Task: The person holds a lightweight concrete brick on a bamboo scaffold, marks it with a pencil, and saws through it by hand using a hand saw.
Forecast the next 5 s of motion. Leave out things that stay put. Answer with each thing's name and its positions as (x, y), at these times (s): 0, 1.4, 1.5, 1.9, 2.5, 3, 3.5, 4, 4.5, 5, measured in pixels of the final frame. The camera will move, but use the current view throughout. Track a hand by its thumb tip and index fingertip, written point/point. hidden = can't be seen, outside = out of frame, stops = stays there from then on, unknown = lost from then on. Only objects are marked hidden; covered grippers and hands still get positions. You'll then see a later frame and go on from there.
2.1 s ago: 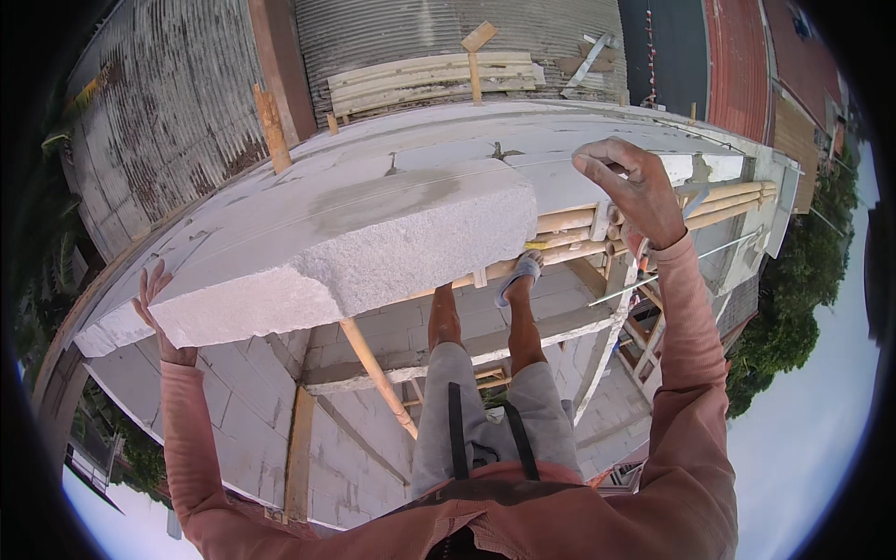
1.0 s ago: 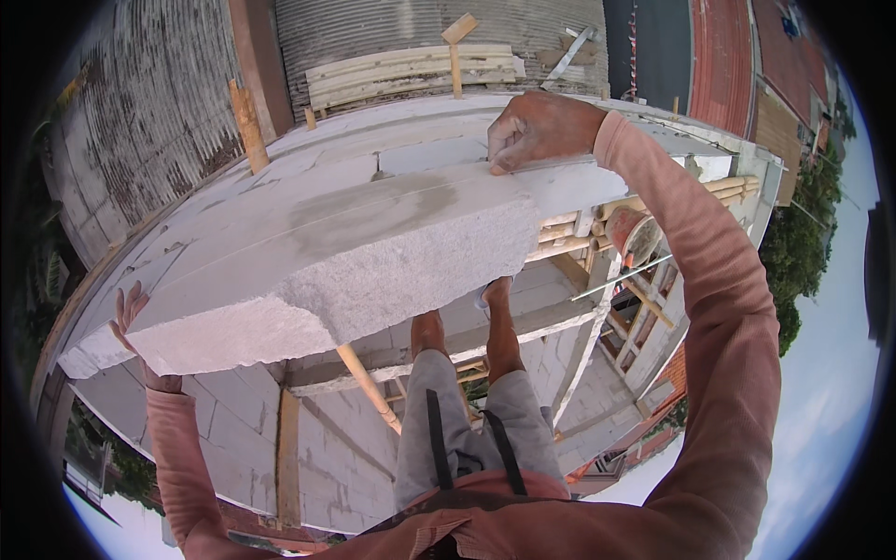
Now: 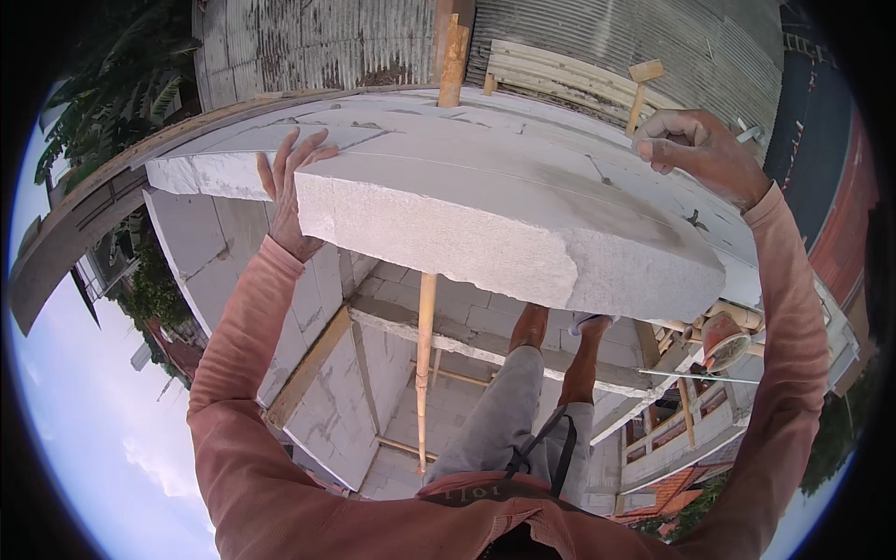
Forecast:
white lightweight concrete brick: (518, 231) (447, 213) (449, 214) (446, 216) (488, 225) (529, 211) (522, 272) (531, 395) (637, 346) (650, 317)
left hand: (350, 198)/(331, 153) (366, 223)/(324, 157) (366, 221)/(325, 156) (368, 214)/(327, 160) (354, 198)/(317, 152) (317, 193)/(269, 149) (288, 268)/(300, 236) (413, 335)/(418, 333) (627, 325)/(604, 318) (652, 315)/(631, 296)
right hand: (643, 148)/(643, 154) (331, 153)/(349, 152) (330, 149)/(347, 152) (333, 152)/(350, 146) (403, 156)/(437, 128) (516, 242)/(503, 189) (520, 355)/(504, 343) (572, 465)/(586, 458) (644, 368)/(664, 357) (651, 336)/(665, 331)

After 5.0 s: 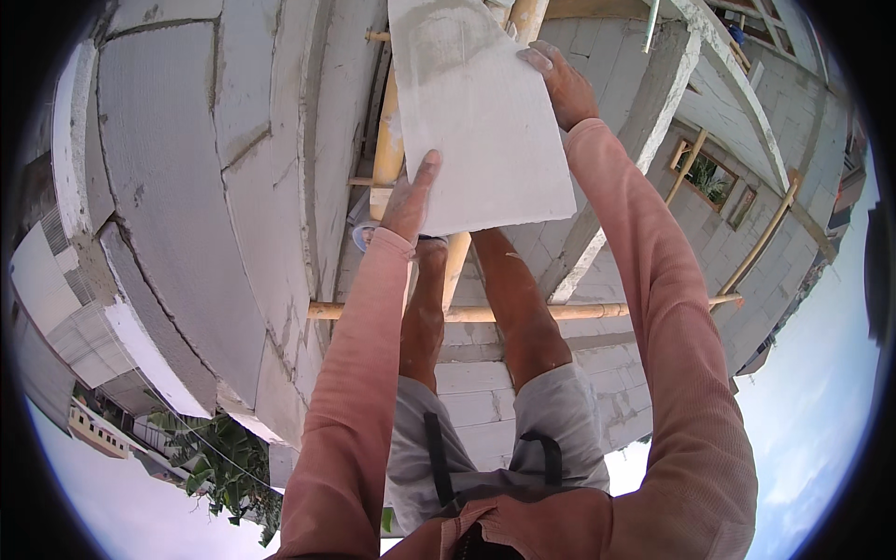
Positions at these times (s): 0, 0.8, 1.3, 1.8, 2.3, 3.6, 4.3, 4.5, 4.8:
white lightweight concrete brick: (473, 112) (472, 109) (472, 107) (470, 107) (470, 106) (488, 117) (483, 131) (490, 148) (481, 160)
hand saw with orange handle: hidden hidden hidden hidden hidden (565, 155) (566, 168) (569, 182) (563, 178)
hammer with yellow handle: (426, 167) (426, 167) (426, 167) (426, 167) (426, 167) (426, 167) (426, 167) (432, 179) (440, 194)
left hand: (433, 153)/(434, 155) (462, 176)/(421, 162) (466, 184)/(425, 165) (469, 179)/(427, 163) (461, 175)/(420, 159) (475, 160)/(431, 147) (425, 153)/(432, 153) (438, 171)/(424, 154) (426, 152)/(417, 130)
right hand: (532, 86)/(522, 57) outside outside outside outside (550, 188)/(556, 178) (547, 179)/(548, 172) (543, 183)/(542, 178) (538, 176)/(532, 164)

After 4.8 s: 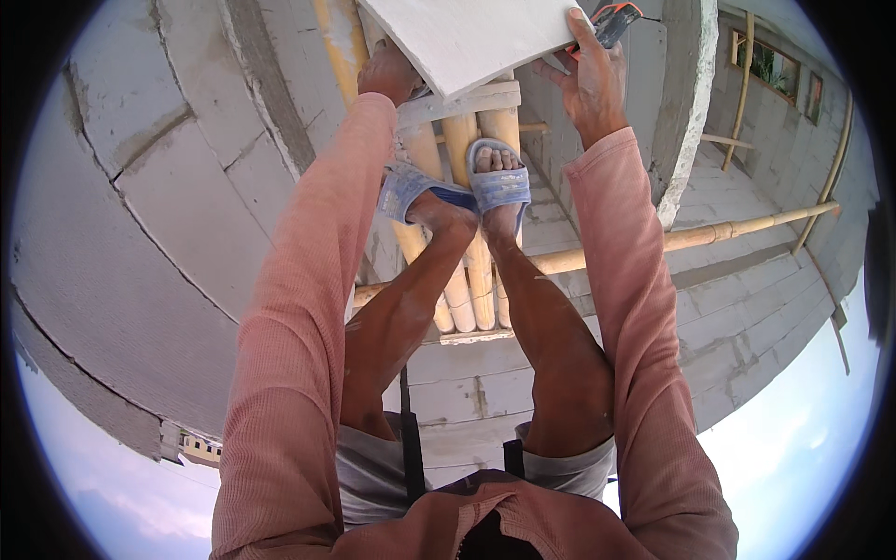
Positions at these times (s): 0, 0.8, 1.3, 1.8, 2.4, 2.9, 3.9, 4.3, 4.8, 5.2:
white lightweight concrete brick: (469, 21) (462, 35) outside outside outside outside (349, 48) outside stops
hand saw with orange handle: (610, 17) (587, 33) (549, 5) (538, 11) (530, 2) (544, 25) (593, 51) (497, 12) outside outside
hammer with yellow handle: (441, 94) (490, 143) (472, 149) stops
left hand: (417, 60)/(396, 40) (443, 160)/(460, 134) (386, 54)/(366, 53) (376, 13)/(376, 19) (377, 16)/(362, 20) (357, 19)/(334, 19) (339, 152)/(351, 142) (368, 47)/(350, 43) (359, 39)/(348, 37) (346, 35)/(340, 32)
right hand: (569, 19)/(557, 12) (553, 38)/(557, 33) (539, 51)/(545, 49) (516, 47)/(526, 52) (508, 43)/(522, 52) (537, 56)/(539, 53) (588, 171)/(588, 168) (544, 121)/(552, 127) (541, 106)/(551, 114) (496, 65)/(512, 73)

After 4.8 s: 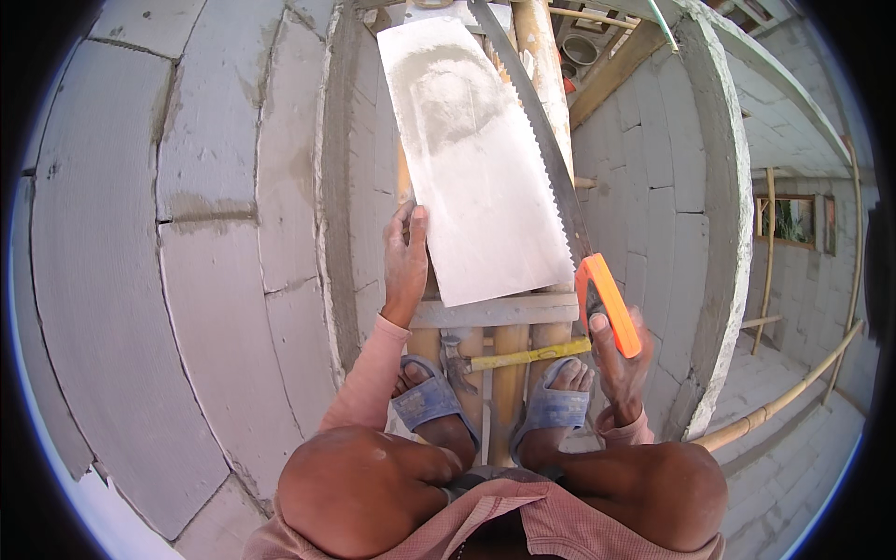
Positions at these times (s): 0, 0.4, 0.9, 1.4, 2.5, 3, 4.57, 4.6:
hand saw with orange handle: (560, 189) (513, 153) (534, 145) (544, 158) (529, 164) (525, 145) (504, 172) (508, 176)
left hand: (422, 213)/(410, 208) (410, 204)/(404, 200) (385, 45)/(407, 52) (395, 43)/(416, 49) (397, 135)/(412, 144) (393, 149)/(417, 177) (396, 136)/(416, 162) (397, 136)/(417, 161)
right hand: (596, 317)/(603, 325) (559, 268)/(571, 278) (586, 279)/(599, 294) (597, 291)/(603, 306) (571, 286)/(584, 298) (576, 268)/(596, 294) (543, 300)/(562, 314) (547, 306)/(565, 319)

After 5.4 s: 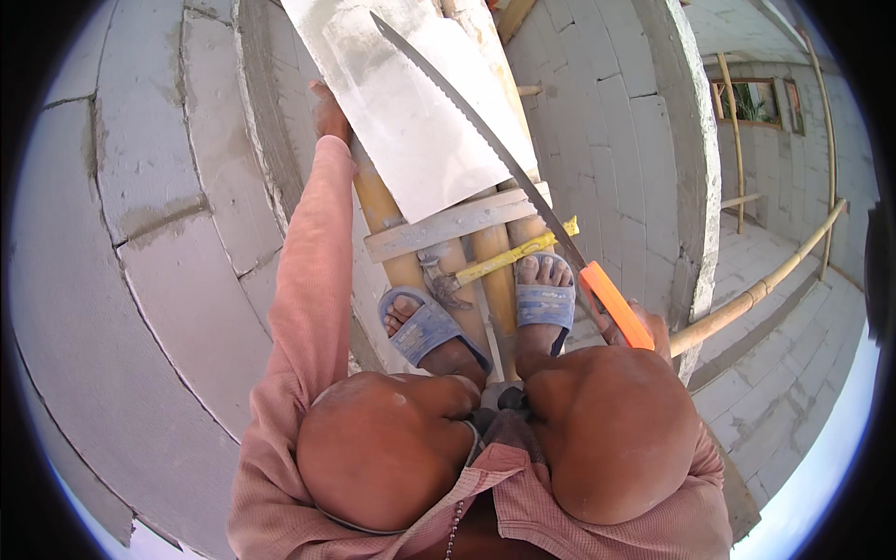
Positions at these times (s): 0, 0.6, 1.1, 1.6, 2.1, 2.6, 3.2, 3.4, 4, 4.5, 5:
white lightweight concrete brick: (413, 91) (413, 91) (413, 91) (410, 79) (412, 85) (420, 85) (418, 87) (420, 89) (424, 97) (424, 106) (422, 109)
hand saw with orange handle: (525, 182) (552, 250) (618, 294) (445, 77) (420, 77) (436, 98) (481, 137) (495, 163) (531, 213) (557, 248) (572, 284)
left hand: (309, 79)/(338, 89) (307, 76)/(328, 94) (309, 73)/(328, 88) (342, 82)/(327, 82) (355, 90)/(327, 93) stops
right hand: (563, 441)/(561, 418) (557, 446)/(559, 428) (566, 451)/(568, 433) (505, 175)/(515, 178) (477, 151)/(492, 162) (494, 179)/(506, 187) (552, 255)/(553, 255) (571, 357)/(572, 353) (572, 435)/(570, 426) (570, 446)/(566, 436) (574, 451)/(567, 439)

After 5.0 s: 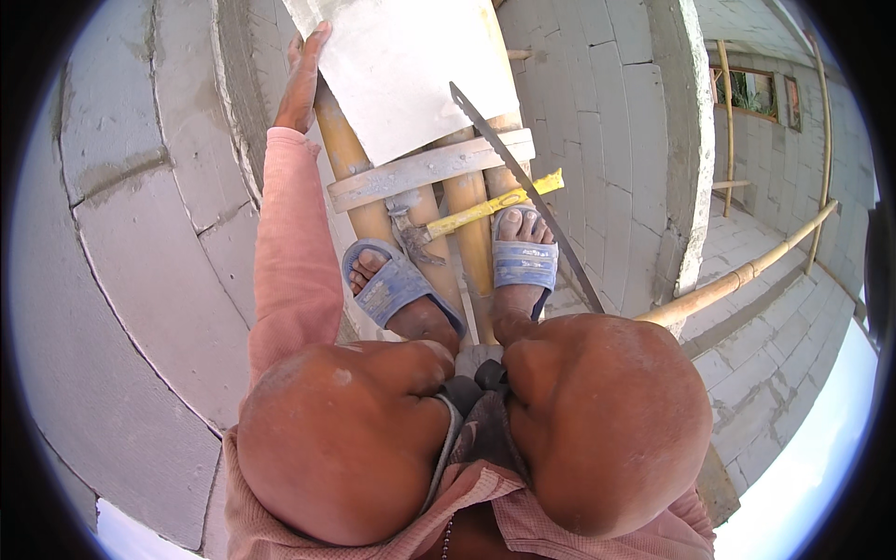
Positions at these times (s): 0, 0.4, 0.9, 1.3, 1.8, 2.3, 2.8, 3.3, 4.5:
white lightweight concrete brick: (406, 59) (397, 59) (409, 49) (411, 49) (410, 43) (407, 40) stops
hand saw with orange handle: (560, 238) (564, 183) (456, 79) (458, 84) (451, 80) (450, 78) (452, 78) (451, 79) (431, 68)
left hand: (326, 32)/(300, 37) (320, 30)/(316, 34) (325, 31)/(309, 33) (325, 27)/(324, 30) (330, 33)/(308, 33) unknown
right hand: (558, 427)/(551, 413) (573, 362)/(567, 346) (506, 174)/(510, 176) (508, 181)/(512, 183) (510, 193)/(517, 193) (514, 197)/(521, 201) (512, 199)/(519, 199) (516, 200)/(516, 194) (501, 183)/(506, 183)

